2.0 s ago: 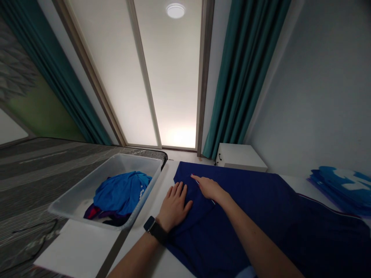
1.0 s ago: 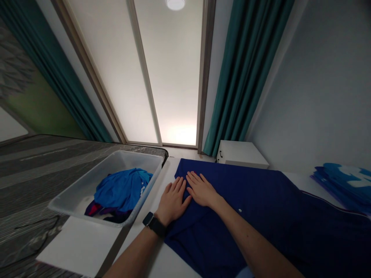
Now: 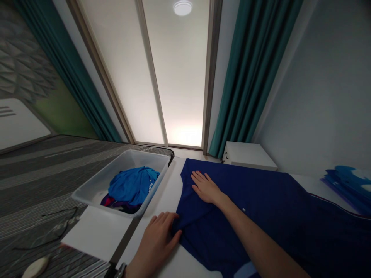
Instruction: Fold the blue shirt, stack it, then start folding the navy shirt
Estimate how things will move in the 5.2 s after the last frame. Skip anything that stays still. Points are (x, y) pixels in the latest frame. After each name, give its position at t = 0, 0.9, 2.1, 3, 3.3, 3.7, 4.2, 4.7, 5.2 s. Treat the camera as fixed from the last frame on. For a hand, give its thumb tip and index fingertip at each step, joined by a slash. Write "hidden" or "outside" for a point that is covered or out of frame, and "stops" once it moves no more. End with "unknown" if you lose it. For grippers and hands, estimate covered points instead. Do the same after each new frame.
left hand: (176, 231)/(179, 221) (170, 243)/(179, 243) (166, 242)/(172, 242) (170, 236)/(173, 239) (169, 236)/(172, 240) (171, 231)/(171, 240) (175, 221)/(176, 209) (183, 204)/(185, 189) (193, 200)/(191, 184)
right hand: (193, 186)/(191, 176) (193, 186)/(190, 176) (194, 186)/(190, 177) (196, 181)/(194, 171) (183, 194)/(183, 181) (180, 198)/(184, 180) (180, 197)/(184, 180) (198, 180)/(198, 170) (199, 182)/(200, 171)

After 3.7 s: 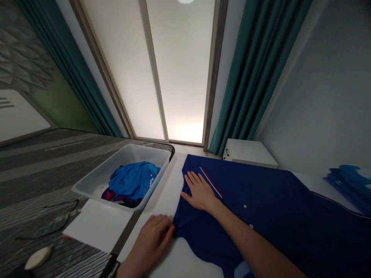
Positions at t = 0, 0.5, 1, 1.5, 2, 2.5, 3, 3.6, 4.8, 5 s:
navy polo shirt: (252, 205) (253, 205) (253, 205) (253, 205) (254, 205) (254, 205) (256, 209) stops
left hand: (172, 226)/(172, 234) (176, 216)/(177, 204) (184, 199)/(186, 184) (194, 196)/(192, 180) (194, 195)/(192, 179) (194, 195)/(192, 179) (194, 195)/(192, 179) (202, 203)/(203, 183) (202, 207)/(202, 188) (203, 208)/(204, 189)
right hand: (181, 193)/(185, 176) (181, 193)/(185, 176) (199, 176)/(200, 166) (200, 178)/(201, 167) (198, 178)/(196, 166) (195, 182)/(193, 171) (210, 188)/(207, 175) (214, 190)/(210, 179) (219, 188)/(220, 192) (219, 188)/(219, 189)

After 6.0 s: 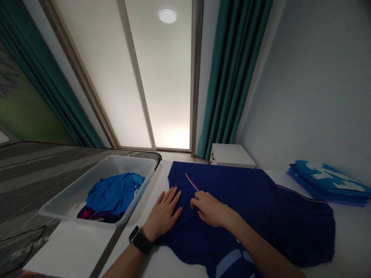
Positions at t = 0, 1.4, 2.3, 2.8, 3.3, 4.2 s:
navy polo shirt: (236, 205) (235, 204) (234, 204) (234, 204) (232, 203) (229, 202)
left hand: (182, 208)/(182, 192) (192, 215)/(188, 193) (179, 195)/(177, 181) (175, 191)/(174, 178) stops
right hand: (200, 209)/(192, 210) (191, 204)/(188, 189) (191, 204)/(188, 190) (191, 204)/(188, 190) (180, 190)/(177, 179) (178, 169)/(179, 163)

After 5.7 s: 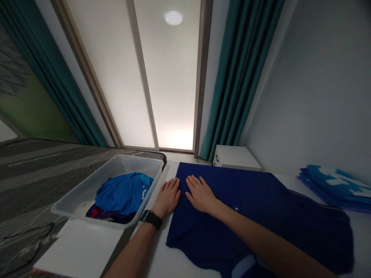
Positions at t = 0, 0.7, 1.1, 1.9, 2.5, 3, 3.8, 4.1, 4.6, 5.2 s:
left hand: (179, 190)/(180, 180) (178, 190)/(179, 179) (189, 201)/(189, 186) (191, 215)/(190, 195) (177, 243)/(182, 211) (176, 243)/(182, 210) (176, 242)/(182, 211) (172, 230)/(178, 208) (172, 237)/(179, 213) (167, 246)/(169, 243)
right hand: (186, 192)/(186, 179) (184, 220)/(184, 199) (197, 204)/(194, 190) (195, 211)/(193, 193) (193, 214)/(194, 194) (193, 216)/(193, 195) (192, 257)/(186, 220) (191, 259)/(185, 223) (195, 270)/(182, 239) (195, 269)/(182, 238)

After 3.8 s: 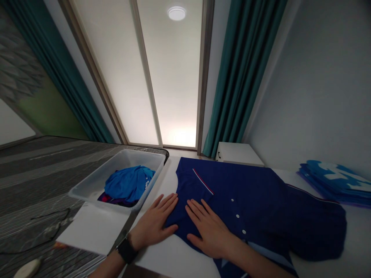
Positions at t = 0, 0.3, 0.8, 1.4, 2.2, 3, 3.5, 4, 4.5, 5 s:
left hand: (175, 226)/(181, 199) (171, 215)/(177, 196) (171, 221)/(178, 201) (167, 228)/(169, 226) (165, 229)/(168, 231) (176, 206)/(181, 192) (187, 198)/(186, 183) (185, 195)/(185, 181) (232, 247)/(236, 216) unknown
right hand: (188, 237)/(185, 207) (187, 239)/(183, 210) (190, 247)/(179, 222) (190, 246)/(179, 222) (190, 245)/(179, 222) (197, 219)/(189, 204) (199, 217)/(195, 199) (208, 206)/(203, 192) (243, 220)/(234, 202) (241, 224)/(233, 203)

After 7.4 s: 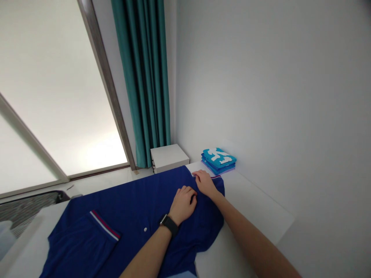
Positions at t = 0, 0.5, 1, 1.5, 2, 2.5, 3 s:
navy polo shirt: (152, 224) (150, 223) (152, 220) (151, 215) stops
left hand: (194, 197)/(197, 198) (194, 196)/(198, 197) (179, 170)/(183, 168) (179, 175)/(183, 173) stops
right hand: (198, 176)/(193, 175) (189, 170)/(191, 171) (190, 169)/(190, 171) (192, 169)/(191, 170) (186, 169)/(187, 170) (190, 165)/(188, 165) (186, 165)/(187, 167)

